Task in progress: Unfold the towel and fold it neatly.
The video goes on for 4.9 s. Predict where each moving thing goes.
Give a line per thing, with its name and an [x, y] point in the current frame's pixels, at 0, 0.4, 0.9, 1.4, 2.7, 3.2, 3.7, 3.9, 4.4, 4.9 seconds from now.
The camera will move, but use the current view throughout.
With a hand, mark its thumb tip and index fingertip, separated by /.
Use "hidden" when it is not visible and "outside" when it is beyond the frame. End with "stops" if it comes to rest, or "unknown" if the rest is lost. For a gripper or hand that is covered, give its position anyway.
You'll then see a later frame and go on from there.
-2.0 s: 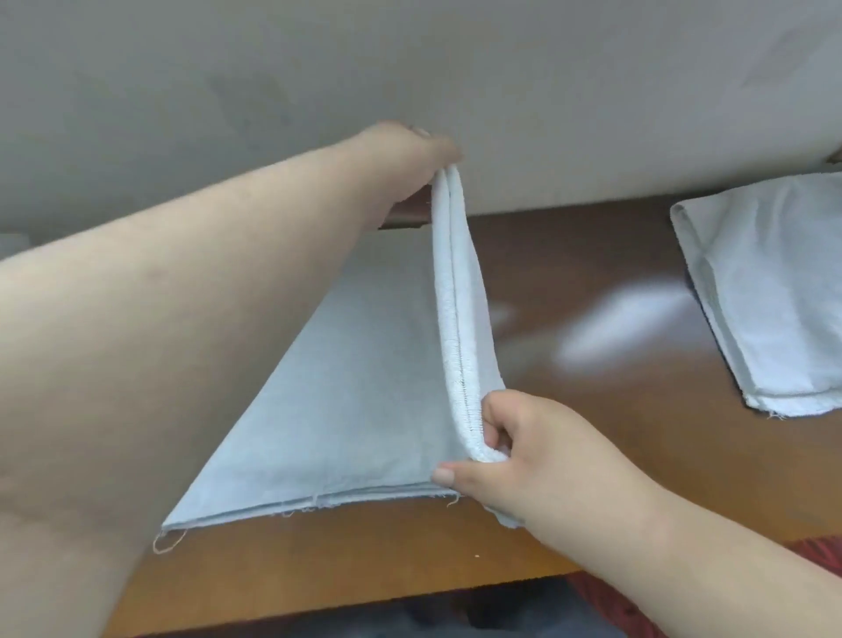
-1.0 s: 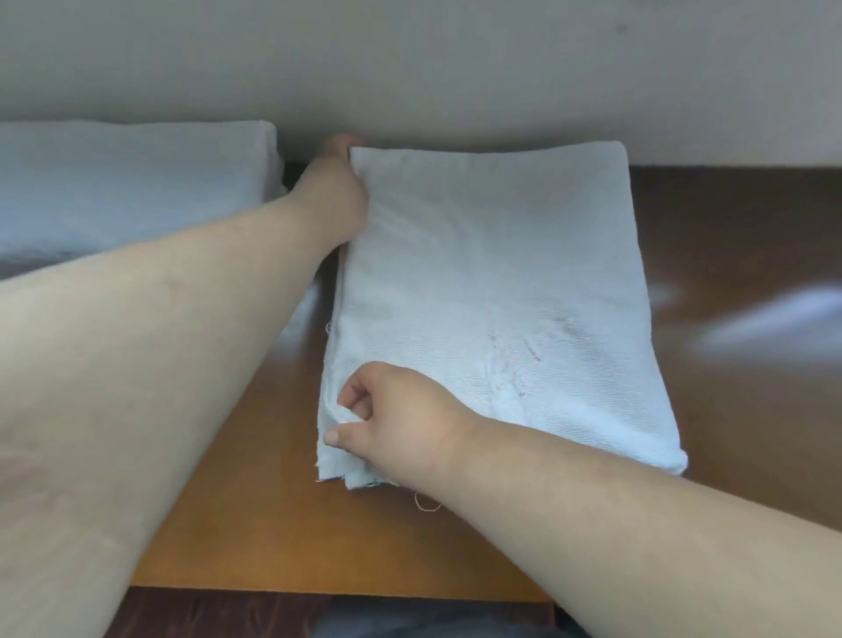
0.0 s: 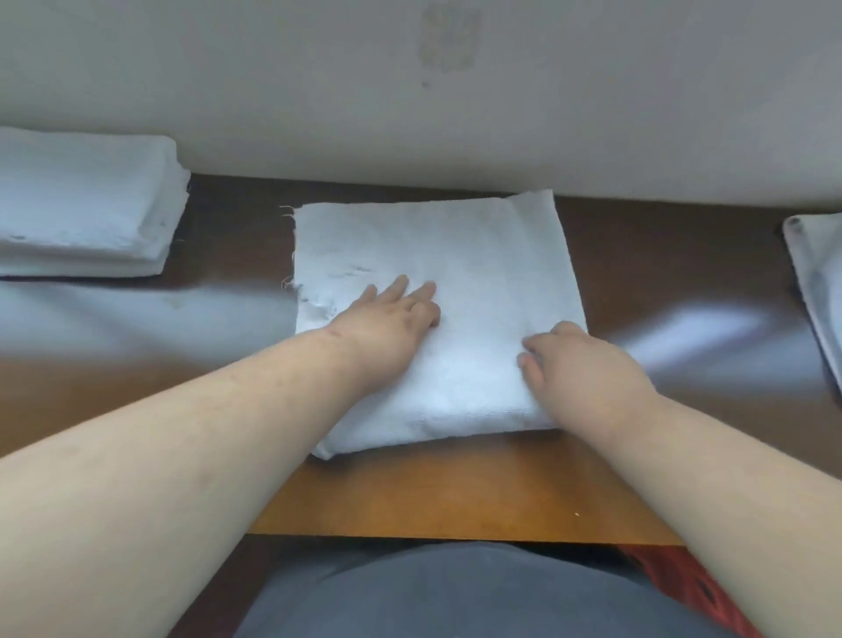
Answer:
white towel with frayed patch: [441, 316] [446, 311] [447, 313] [452, 306] [479, 346] [477, 336] [493, 288] [475, 278] [478, 279] [482, 277]
left hand: [383, 323]/[432, 312] [428, 384]/[411, 325] [388, 267]/[378, 241] [435, 302]/[430, 261] [343, 457]/[357, 420] [317, 459]/[342, 411] [346, 239]/[349, 248] [342, 222]/[331, 234] [375, 247]/[344, 234] [499, 279]/[493, 236]
right hand: [528, 355]/[530, 352] [475, 396]/[486, 332] [504, 265]/[523, 224] [501, 288]/[508, 244] [634, 463]/[604, 416] [634, 467]/[611, 420] [653, 243]/[646, 236] [611, 225]/[606, 225] [619, 240]/[617, 249] [509, 271]/[514, 229]

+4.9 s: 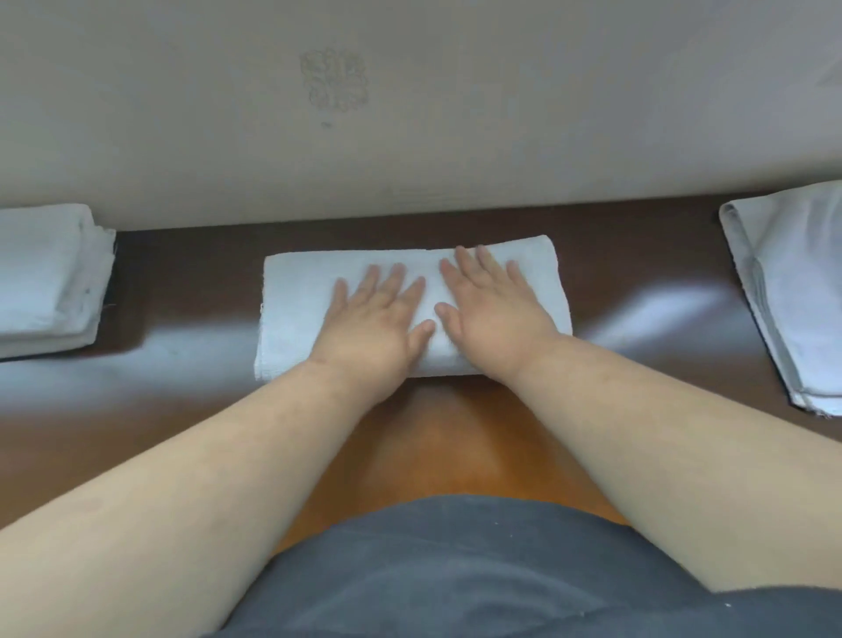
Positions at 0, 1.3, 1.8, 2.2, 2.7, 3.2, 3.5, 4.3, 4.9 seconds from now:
white towel with frayed patch: [414, 313] [267, 375] hidden hidden hidden outside outside outside outside
left hand: [427, 316]/[421, 270] [144, 333]/[171, 357] outside unknown
right hand: [440, 305]/[443, 259] [519, 278]/[497, 297] [270, 37]/[258, 159] unknown

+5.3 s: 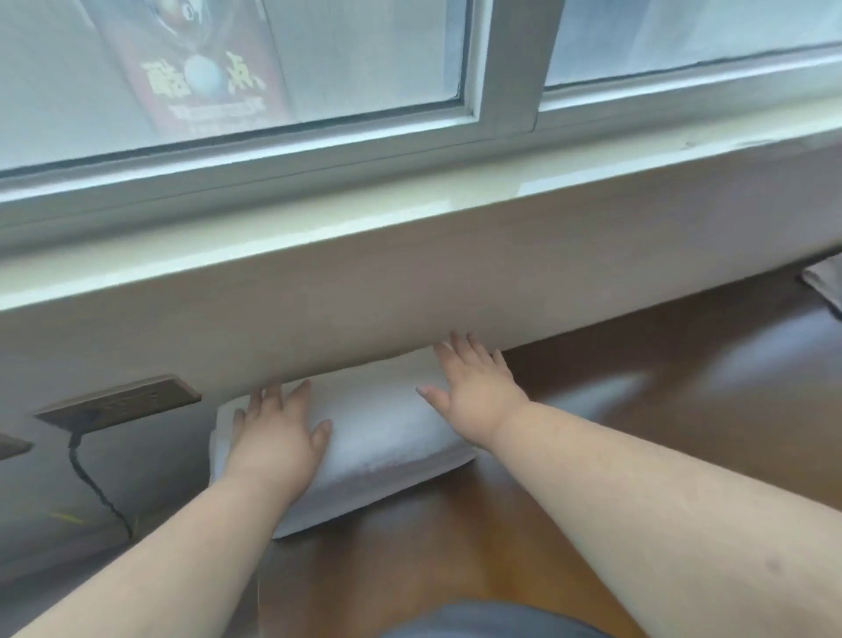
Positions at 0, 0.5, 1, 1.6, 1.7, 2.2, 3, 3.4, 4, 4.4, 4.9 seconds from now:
white towel: [826, 279] [826, 279] [826, 279] [826, 279] [826, 279] [826, 279] [826, 279] outside outside outside outside
left hand: [323, 419]/[300, 382] [659, 346]/[651, 295] outside outside outside outside outside outside outside outside outside
right hand: [422, 382]/[440, 341] [795, 347]/[826, 307] outside outside outside outside outside outside outside outside outside

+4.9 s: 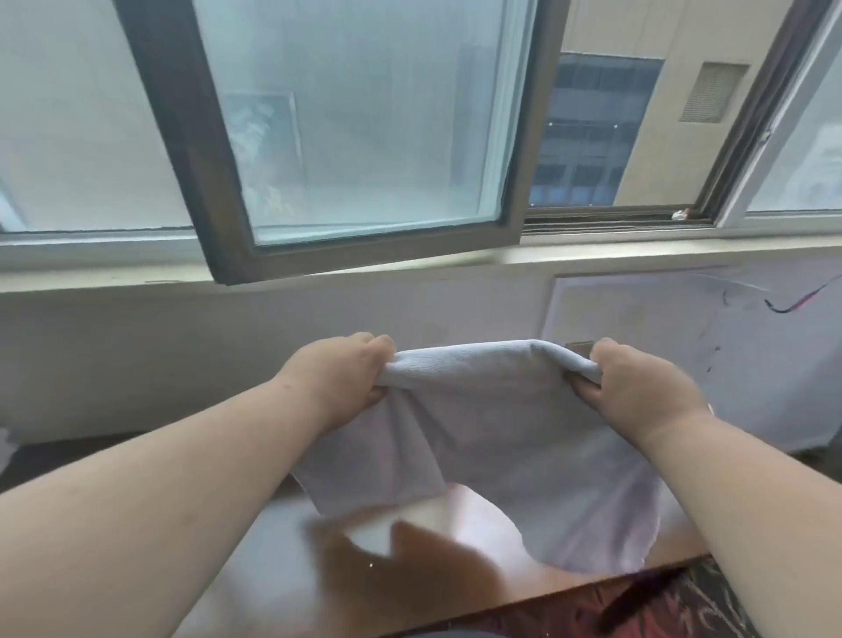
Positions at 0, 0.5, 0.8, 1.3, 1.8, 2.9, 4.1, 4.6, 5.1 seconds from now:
white towel: [487, 428] [208, 508] outside outside [63, 558] [186, 530] [226, 560] [223, 533] [195, 490]
left hand: [383, 378]/[380, 362] [20, 461]/outside outside outside [44, 510]/[77, 457] [167, 441]/[202, 424] [281, 438]/[292, 427] [302, 415]/[298, 414] [236, 500]/[256, 488]
right hand: [573, 368]/[610, 375] [325, 403]/[368, 392] [130, 444]/[180, 436] [43, 489]/[61, 482] [92, 486]/[84, 473] [267, 463]/[304, 453] [277, 569]/[307, 562] [283, 548]/[287, 548] [249, 582]/[256, 557]

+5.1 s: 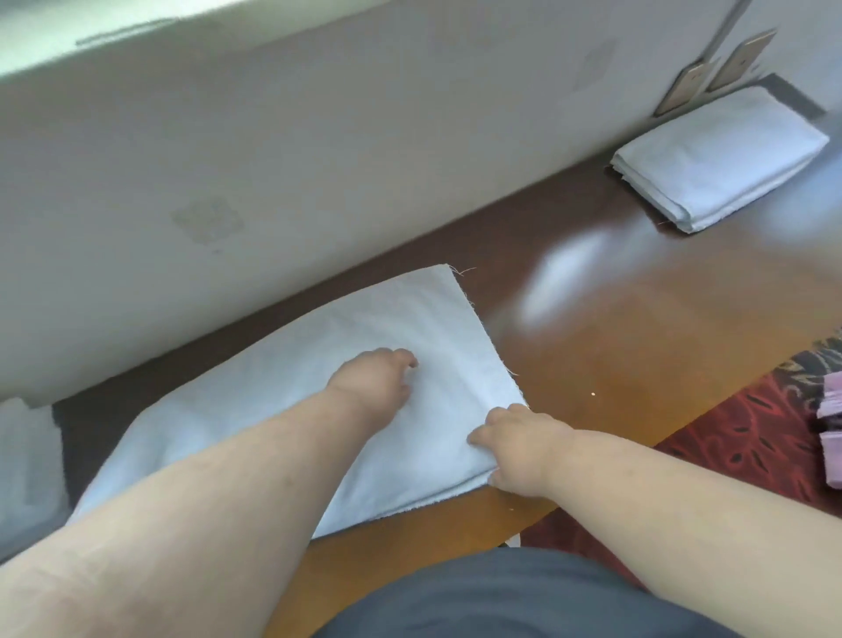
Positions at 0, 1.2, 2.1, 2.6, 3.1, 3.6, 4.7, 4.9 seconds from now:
white towel: [322, 381] [386, 396] [327, 468] [286, 468] [272, 484] [267, 438] [351, 434] [344, 432]
left hand: [404, 383]/[413, 361] [205, 550]/[212, 525] [151, 507]/[150, 520] [162, 565]/[157, 562] [161, 554]/[151, 551] [132, 581]/[118, 573] [97, 592]/[114, 590] [91, 590]/[103, 587]
right hand: [491, 462]/[468, 433] [485, 423]/[481, 387] [171, 461]/[118, 454] [106, 403]/[111, 413] [132, 385]/[131, 380] [131, 445]/[120, 405] [249, 589]/[227, 532] [261, 522]/[242, 533]

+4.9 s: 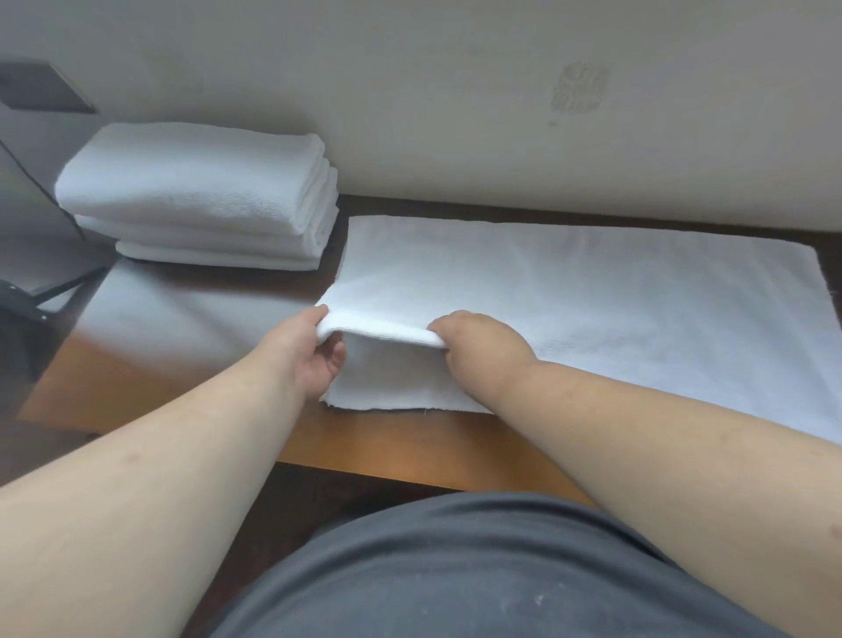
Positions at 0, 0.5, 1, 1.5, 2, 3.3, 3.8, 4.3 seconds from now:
white towel: [579, 316] [576, 323] [577, 326] [565, 324] [569, 319] [546, 304] stops
left hand: [331, 312]/[338, 315] [341, 363]/[328, 369] [414, 332]/[434, 297] [490, 313]/[481, 272] [466, 264]/[455, 229] [434, 349]/[472, 316] [592, 377]/[609, 359] [749, 327]/[751, 297]
right hand: [463, 347]/[442, 346] [454, 405]/[455, 382] [510, 366]/[508, 367] [548, 382]/[532, 347] [493, 375]/[512, 306] [507, 387]/[527, 324] [667, 421]/[676, 376] [766, 405]/[767, 359]

